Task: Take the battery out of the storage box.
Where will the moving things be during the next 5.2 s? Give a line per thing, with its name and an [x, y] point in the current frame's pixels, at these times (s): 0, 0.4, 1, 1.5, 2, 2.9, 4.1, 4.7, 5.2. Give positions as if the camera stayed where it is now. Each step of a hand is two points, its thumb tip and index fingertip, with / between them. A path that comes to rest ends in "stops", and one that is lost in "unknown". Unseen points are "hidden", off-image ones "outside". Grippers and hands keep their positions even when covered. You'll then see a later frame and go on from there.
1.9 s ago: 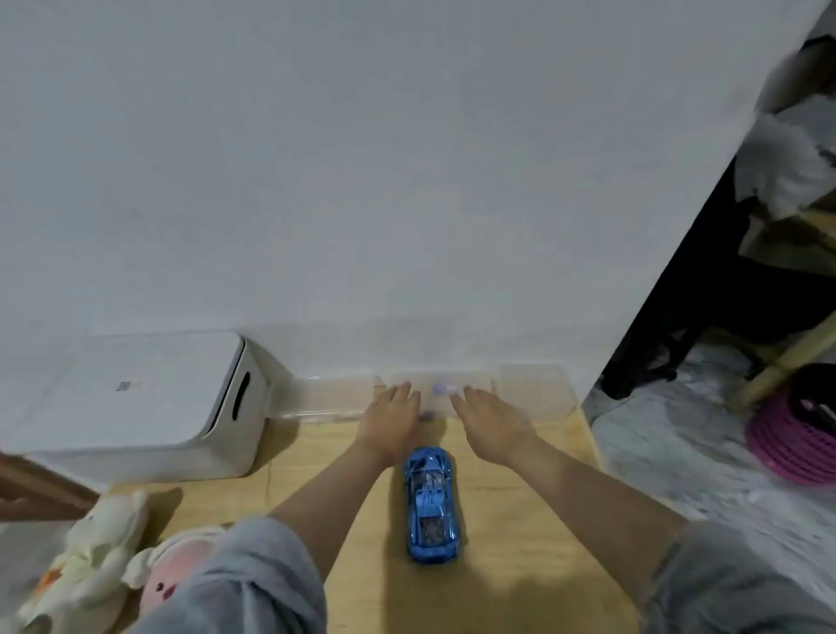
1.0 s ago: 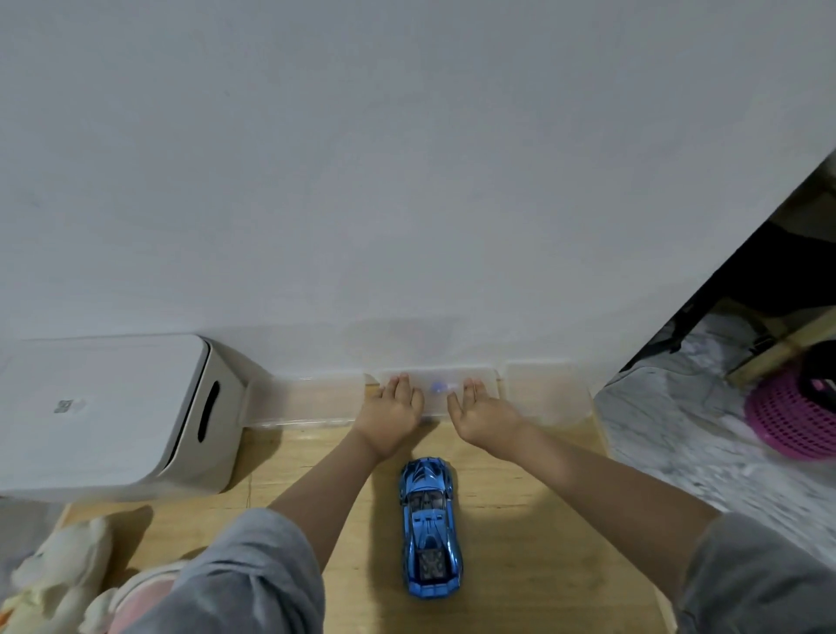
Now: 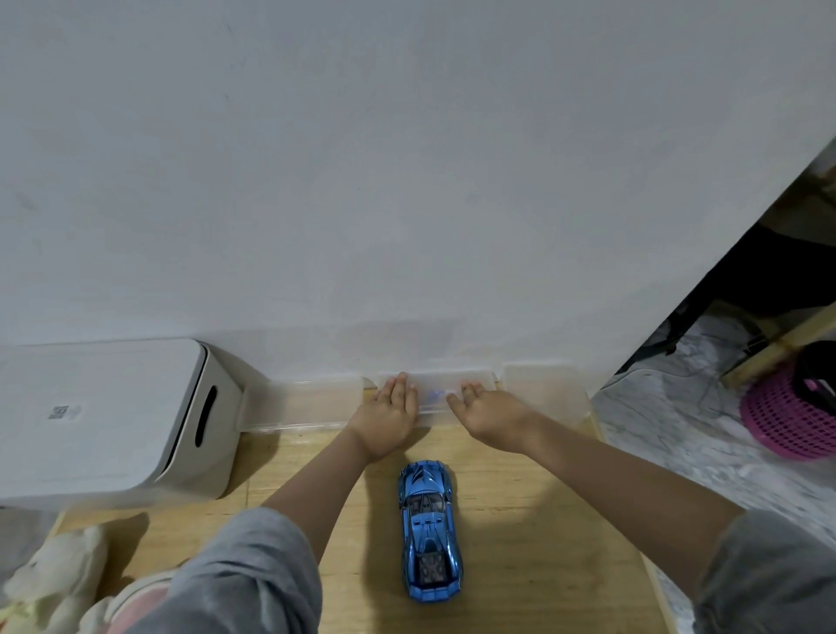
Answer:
bunch of blue and white batteries: [436, 395] [436, 395] [436, 395] [436, 399] [419, 415] [410, 419] [487, 377] [483, 462] [476, 468]
left hand: [398, 430]/[397, 390] [402, 439]/[398, 398] [419, 434]/[407, 353] [422, 425]/[406, 348] [423, 423]/[407, 348] [421, 428]/[407, 348] [422, 430]/[410, 366] [387, 446]/[412, 399] [388, 449]/[411, 400]
right hand: [478, 403]/[448, 381] [471, 406]/[450, 381] [481, 360]/[481, 359] [443, 401]/[449, 396] [423, 406]/[424, 413] [413, 409]/[417, 428] [486, 382]/[480, 372] [495, 475]/[479, 454] [470, 479]/[475, 458]

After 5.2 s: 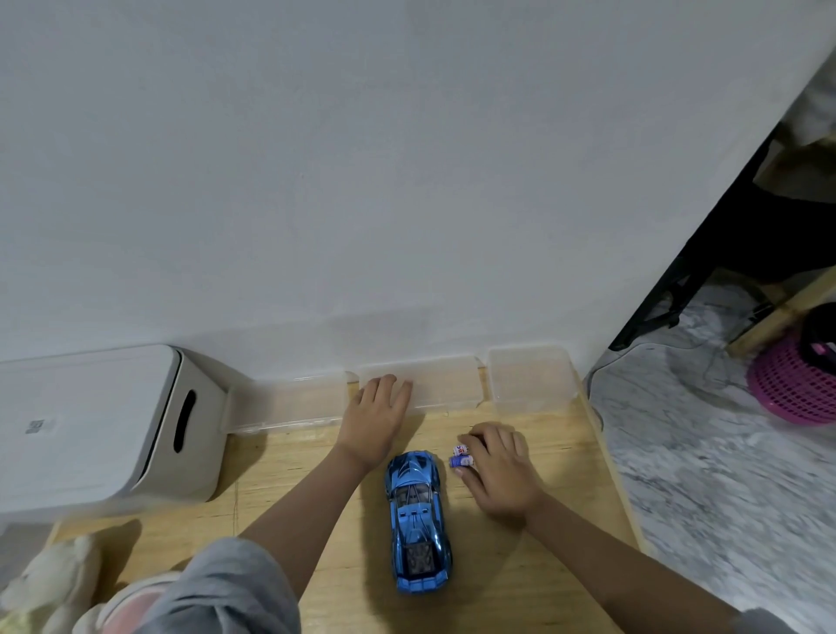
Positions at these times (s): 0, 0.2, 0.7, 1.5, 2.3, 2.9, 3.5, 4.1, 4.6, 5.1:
left hand: [376, 442]/[396, 392] [378, 443]/[398, 392] [377, 444]/[383, 389] [378, 412]/[391, 372] [292, 435]/[292, 390] [247, 428]/[253, 431] [256, 429]/[264, 419] [257, 428]/[261, 384] [246, 421]/[244, 365] [285, 423]/[239, 358]
right hand: [459, 468]/[464, 445] [462, 468]/[466, 430] [461, 431]/[459, 399] [480, 403]/[442, 373] [369, 437]/[347, 402] [321, 405]/[302, 379] [335, 398]/[306, 382] [316, 403]/[316, 387] [320, 378]/[323, 373] [326, 362]/[320, 350]

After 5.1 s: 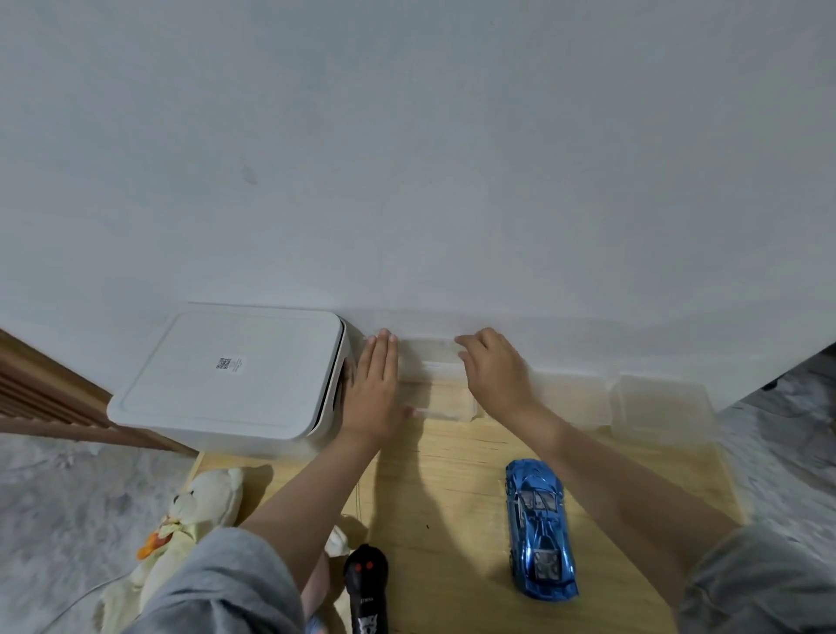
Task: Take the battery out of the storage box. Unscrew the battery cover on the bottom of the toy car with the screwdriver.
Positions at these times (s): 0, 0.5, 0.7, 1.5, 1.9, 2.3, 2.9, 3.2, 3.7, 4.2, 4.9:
blue toy car: [539, 528] [539, 528] [539, 528] [539, 528] [539, 528] [539, 528] [539, 528] [539, 528] [534, 490] [533, 485] [561, 485]
small black screwdriver: hidden hidden hidden [436, 401] [458, 359] [454, 350] [491, 411] [553, 461] [613, 515] [607, 510] [599, 476]
clear plastic box with hinged lid: [423, 375] [424, 374] [423, 374] [423, 375] [423, 376] [421, 380] [417, 391] stops
left hand: [414, 405]/[387, 336] [409, 407]/[385, 337] [408, 413]/[384, 339] [406, 401]/[384, 336] [408, 405]/[383, 338] [411, 423]/[384, 354] [434, 430]/[406, 378] [511, 485]/[482, 453] [567, 533]/[530, 460] [566, 522]/[566, 470] [598, 499]/[555, 434]
right hand: [467, 354]/[461, 342] [453, 400]/[435, 398] [451, 403]/[444, 408] [455, 390]/[438, 390] [466, 362]/[457, 356] [464, 351]/[457, 346] [493, 414]/[488, 406] [557, 470]/[552, 459] [612, 522]/[605, 515] [608, 519]/[604, 508] [593, 483]/[585, 477]

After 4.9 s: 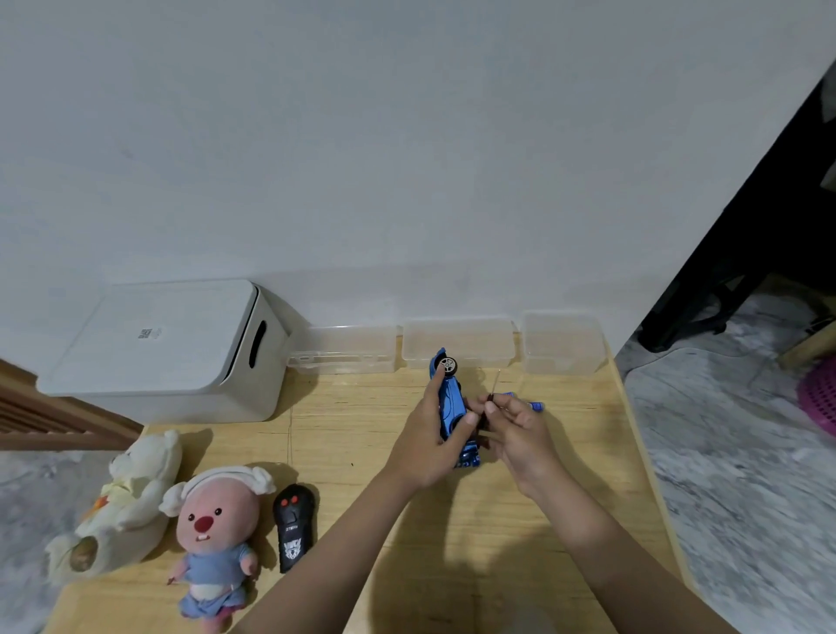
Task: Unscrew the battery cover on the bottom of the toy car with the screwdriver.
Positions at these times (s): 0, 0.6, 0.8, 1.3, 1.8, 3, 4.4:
blue toy car: [452, 407] [451, 403] [448, 398] [447, 388] [447, 388] [444, 387] [438, 378]
small black screwdriver: [490, 397] [492, 388] [481, 383] [482, 375] [480, 376] [474, 371] [469, 353]
left hand: [476, 411]/[446, 363] [446, 408]/[436, 358] [433, 397]/[424, 352] [435, 394]/[434, 345] [449, 397]/[438, 356] [443, 400]/[434, 366] [437, 389]/[426, 357]
right hand: [485, 404]/[478, 400] [487, 393]/[479, 389] [476, 392]/[467, 390] [478, 382]/[470, 379] [479, 386]/[471, 382] [479, 369]/[473, 374] [471, 350]/[470, 356]

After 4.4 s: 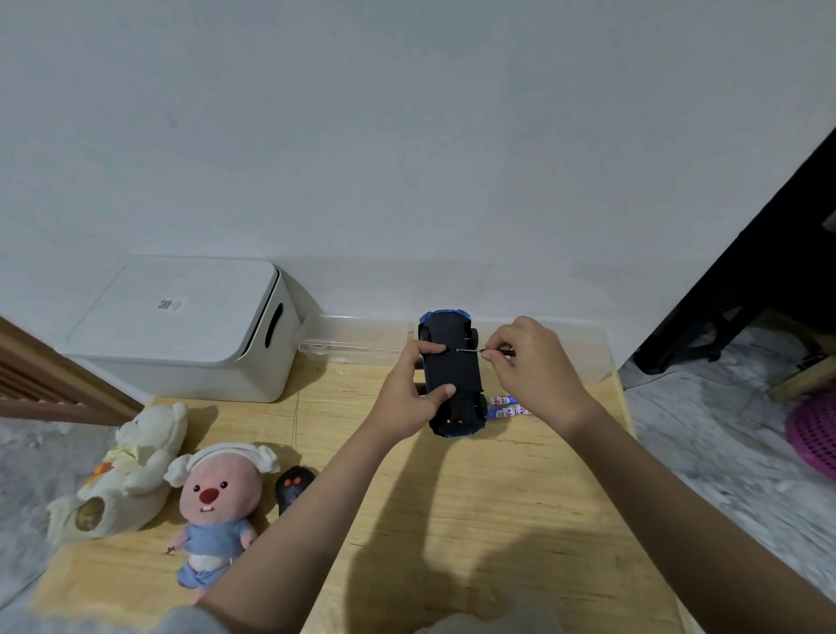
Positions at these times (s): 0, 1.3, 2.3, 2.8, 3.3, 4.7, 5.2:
blue toy car: [452, 373] [455, 364] [461, 361] [463, 361] [464, 359] [458, 360] [457, 360]
small black screwdriver: [486, 350] [482, 322] [495, 325] [486, 316] stops
left hand: [450, 383]/[443, 351] [454, 374]/[444, 341] [459, 374]/[450, 338] [463, 373]/[456, 338] [463, 370]/[454, 335] [456, 370]/[447, 336] [456, 371]/[446, 339]
right hand: [488, 347]/[486, 354] [479, 327]/[485, 318] [507, 319]/[516, 317] [493, 317]/[490, 307] [490, 322]/[495, 320] [490, 317]/[494, 301] [482, 318]/[488, 310]

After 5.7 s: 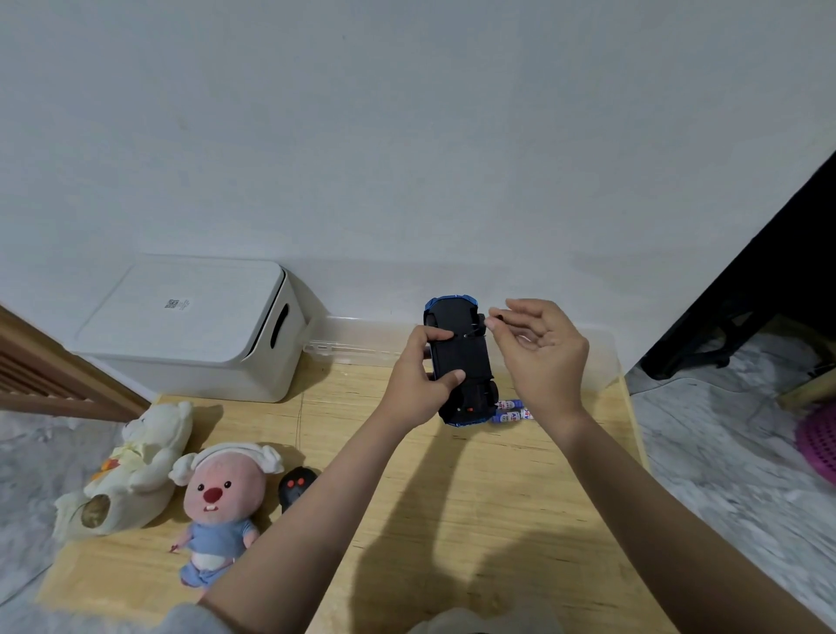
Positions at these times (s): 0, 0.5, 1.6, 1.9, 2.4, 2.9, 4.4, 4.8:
blue toy car: [460, 359] [460, 360] [456, 363] [455, 361] [460, 362] [457, 358] [446, 376] [440, 384]
small black screwdriver: [491, 320] [487, 317] [482, 319] [479, 319] [486, 316] [480, 313] [475, 343] [485, 349]
left hand: [460, 370]/[449, 337] [459, 371]/[449, 338] [456, 372]/[445, 340] [455, 370]/[442, 339] [459, 370]/[447, 338] [457, 368]/[445, 336] [446, 384]/[431, 353] [440, 392]/[426, 361]
right hand: [492, 322]/[503, 307] [485, 316]/[490, 304] [484, 320]/[488, 312] [479, 323]/[486, 307] [483, 318]/[494, 308] [480, 318]/[483, 300] [488, 337]/[496, 331] [503, 356]/[513, 356]

